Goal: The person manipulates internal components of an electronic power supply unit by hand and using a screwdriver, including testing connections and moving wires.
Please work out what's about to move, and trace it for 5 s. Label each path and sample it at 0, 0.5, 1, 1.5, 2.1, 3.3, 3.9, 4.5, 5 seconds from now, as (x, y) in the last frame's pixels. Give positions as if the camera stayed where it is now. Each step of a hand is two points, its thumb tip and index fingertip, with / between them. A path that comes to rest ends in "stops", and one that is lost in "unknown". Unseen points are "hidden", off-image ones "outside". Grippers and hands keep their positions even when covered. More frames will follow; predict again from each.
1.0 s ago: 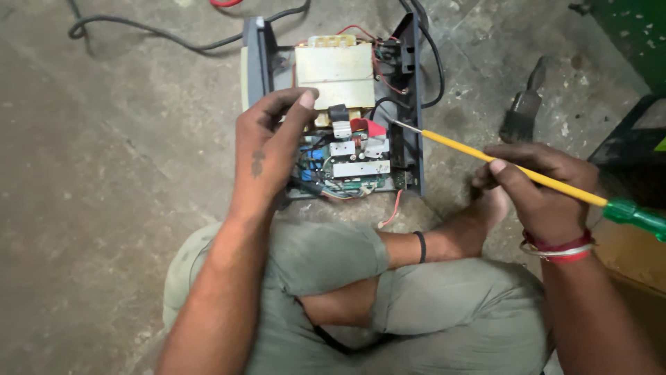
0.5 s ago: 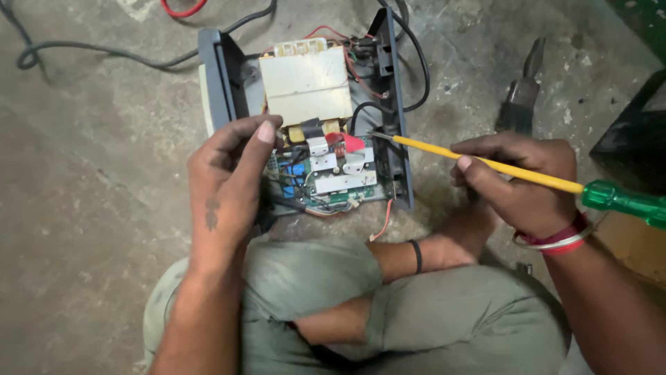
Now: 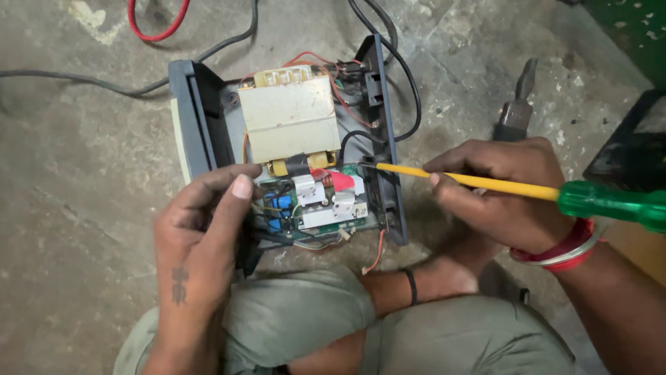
screwdriver with green handle and yellow shaft: (536, 192) (519, 170) (473, 172) (460, 170) (467, 170) (436, 153) (428, 105) (442, 105) (446, 113)
left hand: (243, 185)/(252, 172) (246, 191)/(256, 179) (233, 194)/(241, 183) (234, 194)/(241, 183) (234, 194)/(242, 183) (239, 198)/(249, 185) (236, 199)/(247, 186) (240, 199)/(249, 185) (248, 195)/(259, 183)
right hand: (435, 182)/(435, 169) (420, 169)/(420, 159) (403, 170)/(404, 154) (396, 162)/(400, 151) (396, 162)/(400, 152) (383, 156)/(393, 155) (379, 138)/(389, 132) (382, 139)/(394, 130) (378, 145)/(391, 136)

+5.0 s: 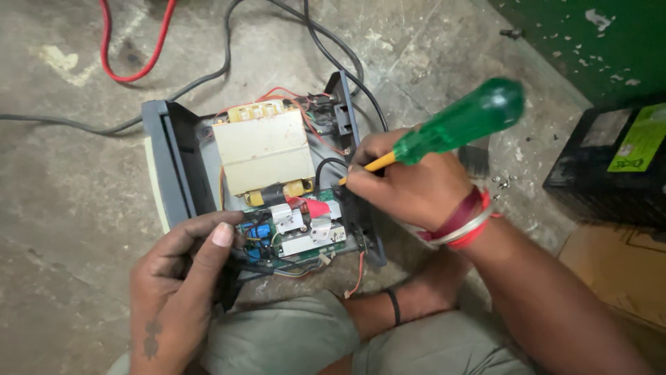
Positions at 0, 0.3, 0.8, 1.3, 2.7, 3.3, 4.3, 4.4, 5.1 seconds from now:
screwdriver with green handle and yellow shaft: (411, 148) (402, 151) (399, 158) (415, 157) (528, 354) outside outside (548, 371) (414, 245)
left hand: (224, 233)/(236, 220) (228, 233)/(240, 220) (228, 232)/(241, 220) (230, 233)/(241, 219) (273, 220)/(312, 225) (291, 269)/(324, 241) (14, 358)/(44, 329) (74, 337)/(88, 329) outside
right hand: (350, 180)/(362, 169) (348, 177)/(358, 171) (346, 178)/(356, 170) (351, 178)/(361, 169) (392, 312)/(400, 279) outside outside outside (458, 290)/(447, 271)

